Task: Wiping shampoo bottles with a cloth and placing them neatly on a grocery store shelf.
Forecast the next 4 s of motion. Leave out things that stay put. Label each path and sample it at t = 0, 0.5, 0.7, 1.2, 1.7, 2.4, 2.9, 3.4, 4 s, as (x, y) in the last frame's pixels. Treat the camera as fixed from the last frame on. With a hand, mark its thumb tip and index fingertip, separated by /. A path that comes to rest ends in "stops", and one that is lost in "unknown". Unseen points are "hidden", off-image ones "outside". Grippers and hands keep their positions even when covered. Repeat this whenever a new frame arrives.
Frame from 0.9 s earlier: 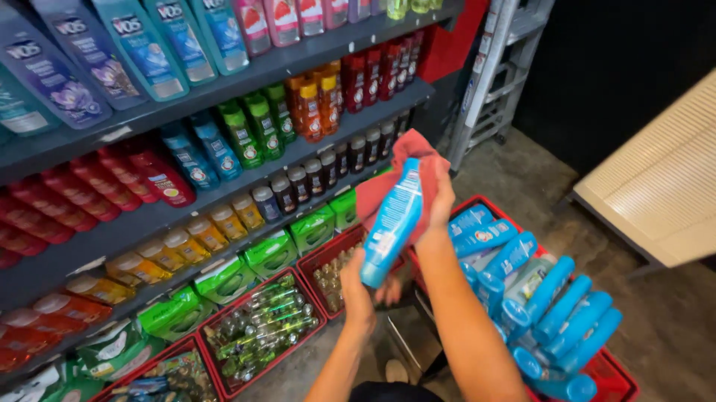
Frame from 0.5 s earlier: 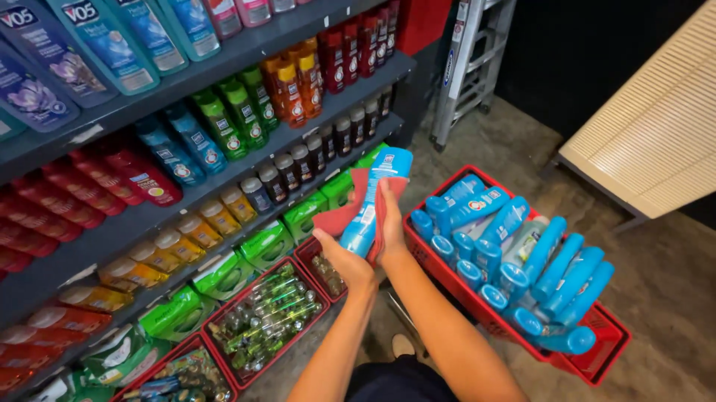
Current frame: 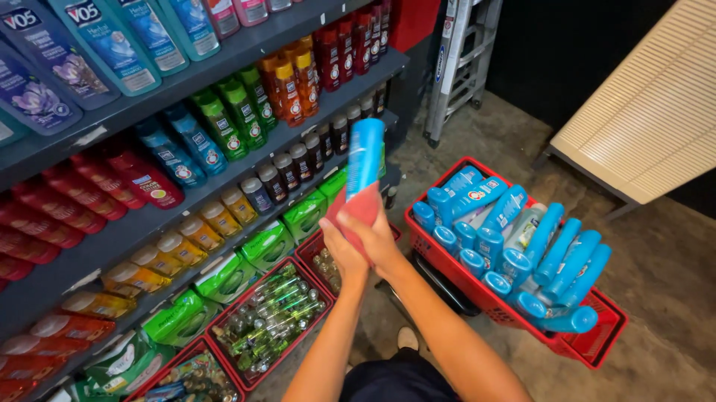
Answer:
blue conditioner bottle: (362, 179) (321, 190) (319, 187) (322, 188) (349, 196) (334, 203) (322, 145) (257, 45) outside
red cloth: (358, 214) (339, 233) (343, 238) (347, 252) (349, 228) (322, 158) (318, 105) (273, 32) outside
left hand: (326, 225)/(345, 220) (308, 138)/(294, 140) (301, 138)/(303, 142) (305, 139)/(309, 141) (313, 183)/(350, 152) (339, 196)/(339, 179) (328, 155)/(320, 135) (243, 43)/(241, 42) outside
right hand: (335, 218)/(356, 187) (313, 243)/(332, 199) (316, 261)/(322, 228) (326, 247)/(338, 216) (337, 206)/(363, 165) (305, 141)/(316, 141) (321, 79)/(314, 67) outside outside

